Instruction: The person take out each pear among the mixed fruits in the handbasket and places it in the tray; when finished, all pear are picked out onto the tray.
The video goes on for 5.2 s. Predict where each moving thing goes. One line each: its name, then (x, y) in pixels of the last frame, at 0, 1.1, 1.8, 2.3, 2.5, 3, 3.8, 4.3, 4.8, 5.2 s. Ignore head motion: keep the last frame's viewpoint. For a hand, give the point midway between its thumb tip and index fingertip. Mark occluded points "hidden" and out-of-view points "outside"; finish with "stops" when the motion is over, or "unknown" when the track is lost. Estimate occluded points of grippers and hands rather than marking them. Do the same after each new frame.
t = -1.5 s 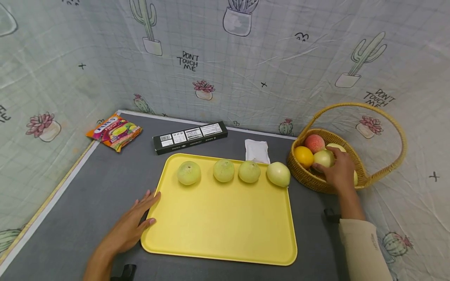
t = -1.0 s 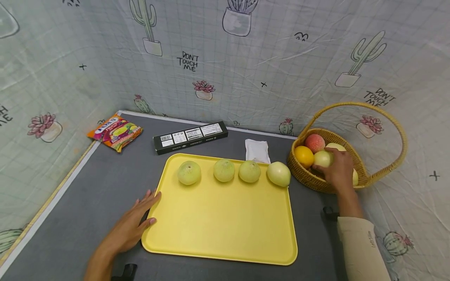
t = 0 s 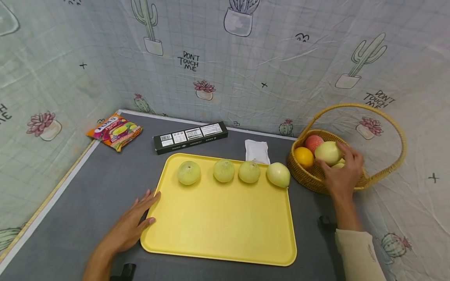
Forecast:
pale green pear: (328, 153) (296, 177) (280, 200) (278, 205) (277, 204) (248, 214) stops
pale green pear: (340, 167) (340, 167) (340, 167) (340, 167) (340, 167) (340, 167) (340, 167) (341, 172) (335, 170) (329, 169)
right hand: (327, 150) (295, 179) (278, 200) (277, 202) (280, 199) (299, 183) (333, 165) (335, 164) (333, 167) (326, 166)

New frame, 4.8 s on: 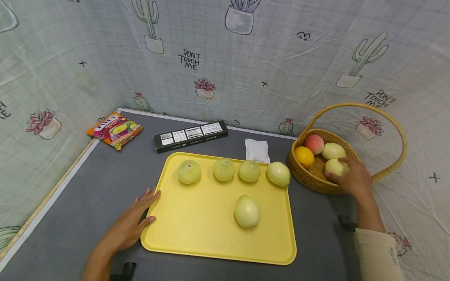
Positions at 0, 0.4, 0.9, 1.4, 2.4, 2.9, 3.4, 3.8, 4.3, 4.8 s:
pale green pear: (337, 169) (328, 167) (326, 164) (326, 156) (295, 170) (283, 187) (279, 197) stops
right hand: (334, 166) (326, 165) (327, 163) (325, 155) (294, 172) (283, 189) (277, 199) (277, 199) (282, 196) (299, 177)

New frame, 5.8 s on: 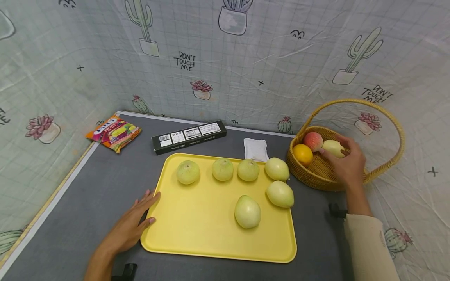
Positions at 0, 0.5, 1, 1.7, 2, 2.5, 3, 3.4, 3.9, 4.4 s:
pale green pear: (333, 149) (333, 150) (333, 150) (330, 153) (329, 155) (330, 152) (331, 147) (328, 145) (303, 145) (262, 165)
right hand: (329, 142) (333, 143) (328, 146) (328, 150) (328, 152) (329, 149) (329, 145) (326, 143) (302, 147) (259, 169)

